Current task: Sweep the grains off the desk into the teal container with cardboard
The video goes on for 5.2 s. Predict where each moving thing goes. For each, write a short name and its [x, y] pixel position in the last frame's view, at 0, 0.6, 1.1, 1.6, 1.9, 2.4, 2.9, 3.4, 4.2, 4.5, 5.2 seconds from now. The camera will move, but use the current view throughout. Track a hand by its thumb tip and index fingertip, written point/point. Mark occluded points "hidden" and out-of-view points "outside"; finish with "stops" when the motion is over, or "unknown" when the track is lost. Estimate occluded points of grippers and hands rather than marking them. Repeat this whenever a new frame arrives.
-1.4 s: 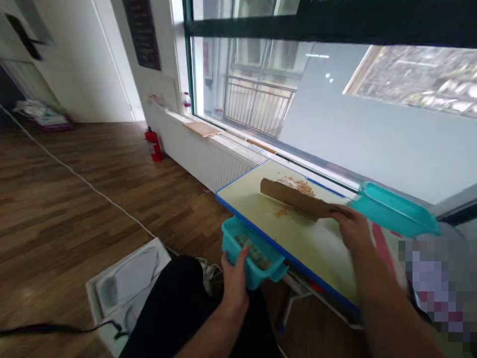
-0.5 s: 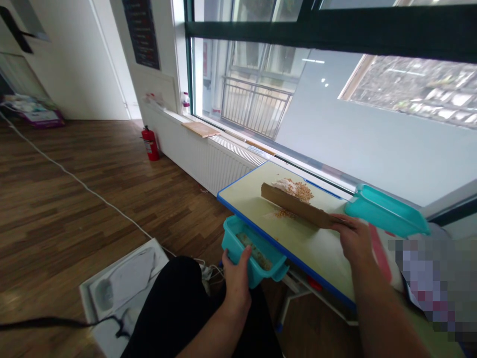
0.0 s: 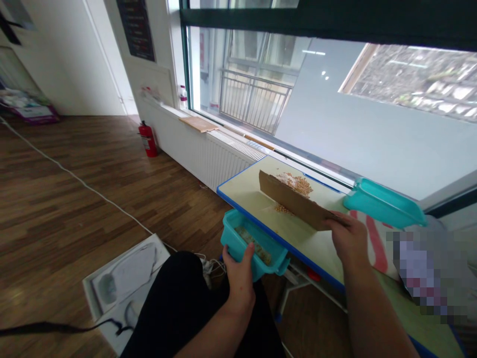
brown cardboard piece: [294, 201] [293, 205] [288, 206] [287, 207] [286, 207] [285, 207] [282, 206] [280, 206] [287, 206] [291, 195] [284, 190]
small clump of grains: [281, 208] [281, 211] [279, 212] [277, 212] [274, 213] [274, 213] [272, 213] [270, 213] [267, 216] stops
right hand: [325, 219]/[322, 212] [320, 223]/[316, 215] [311, 227]/[306, 221] [306, 226]/[303, 220] [303, 226]/[302, 220] [301, 224]/[300, 221] [293, 226]/[294, 219] [285, 223]/[291, 215] [294, 221]/[297, 228] [301, 213]/[304, 218] [303, 204]/[306, 200]

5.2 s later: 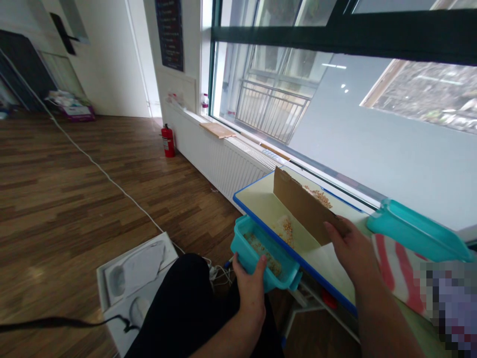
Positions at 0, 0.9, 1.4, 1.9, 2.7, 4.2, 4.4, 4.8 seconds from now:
brown cardboard piece: [305, 206] [293, 211] [288, 218] [282, 227] [281, 225] [314, 232] [308, 236] [303, 234]
right hand: [327, 223]/[329, 218] [321, 230]/[317, 222] [319, 240]/[313, 232] [315, 251]/[307, 240] [315, 249]/[307, 239] [339, 264]/[340, 252] [336, 270]/[332, 257] [326, 268]/[325, 254]

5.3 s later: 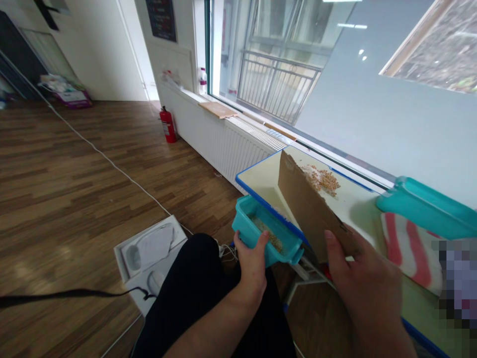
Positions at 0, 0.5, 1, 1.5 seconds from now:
brown cardboard piece: [312, 208] [299, 212] [295, 210] [299, 209]
right hand: [331, 234]/[335, 223] [320, 240]/[325, 231] [317, 237]/[319, 226] [328, 237]/[323, 225]

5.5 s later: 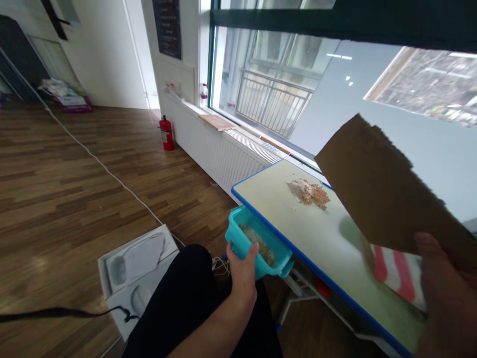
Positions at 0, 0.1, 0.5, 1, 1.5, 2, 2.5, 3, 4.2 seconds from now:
brown cardboard piece: hidden hidden [368, 193] [366, 195] [369, 197] [338, 191] [341, 202] [331, 205] [321, 203]
teal plastic container: [259, 244] [260, 245] [256, 243] [264, 247] [251, 244] [248, 239] [247, 240] [244, 237] [245, 236]
left hand: [253, 242]/[232, 239] [252, 242]/[232, 239] [246, 239]/[230, 237] [254, 245]/[240, 239] [242, 246]/[237, 240] [239, 241]/[232, 234] [238, 239]/[231, 234] [236, 237]/[228, 232] [237, 236]/[227, 230]

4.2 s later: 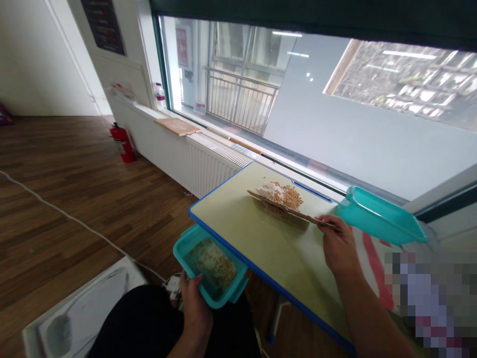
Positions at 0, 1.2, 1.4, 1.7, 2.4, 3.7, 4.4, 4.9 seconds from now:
brown cardboard piece: [291, 212] [287, 217] [287, 220] [287, 223] [288, 236] hidden [397, 279] [351, 270]
teal plastic container: [211, 266] [212, 267] [215, 269] [219, 271] [221, 274] [223, 277] [226, 282] [222, 280]
small clump of grains: [276, 210] [273, 220] [273, 222] [273, 226] [272, 238] [271, 243] stops
left hand: [199, 272]/[189, 262] [198, 274]/[188, 263] [201, 276]/[192, 263] [205, 277]/[198, 267] [205, 281]/[197, 269] [204, 285]/[197, 273] [206, 286]/[200, 274] [201, 288]/[197, 276]

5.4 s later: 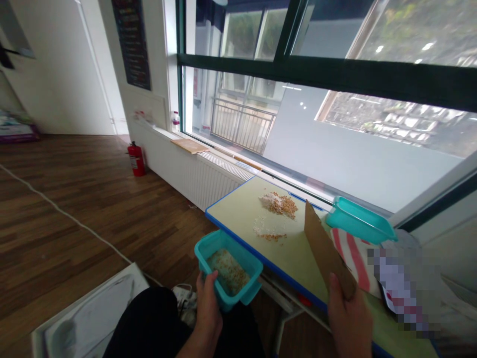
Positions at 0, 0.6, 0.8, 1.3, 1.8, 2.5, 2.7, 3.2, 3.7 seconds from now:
brown cardboard piece: [326, 250] [303, 241] [296, 238] [288, 235] [279, 229] [261, 223] [264, 224] [257, 220] [254, 216]
teal plastic container: [228, 270] [236, 272] [233, 269] [230, 266] [221, 265] [212, 259] [220, 262] [214, 258] [212, 256]
small clump of grains: [271, 236] [271, 236] [270, 237] [268, 236] [264, 236] [252, 232] [250, 230] [245, 227] [243, 226]
left hand: [213, 271]/[207, 267] [220, 271]/[211, 266] [218, 267]/[208, 266] [215, 265]/[203, 264] [207, 263]/[195, 262] [198, 263]/[185, 262] [206, 264]/[192, 263] [200, 261]/[186, 261] [201, 256]/[185, 257]
right hand: [331, 276]/[334, 276] [305, 265]/[310, 261] [297, 263]/[303, 256] [287, 259]/[295, 254] [274, 252]/[285, 246] [254, 246]/[273, 232] [252, 240]/[271, 231] [244, 237]/[261, 226] [241, 234]/[258, 223]

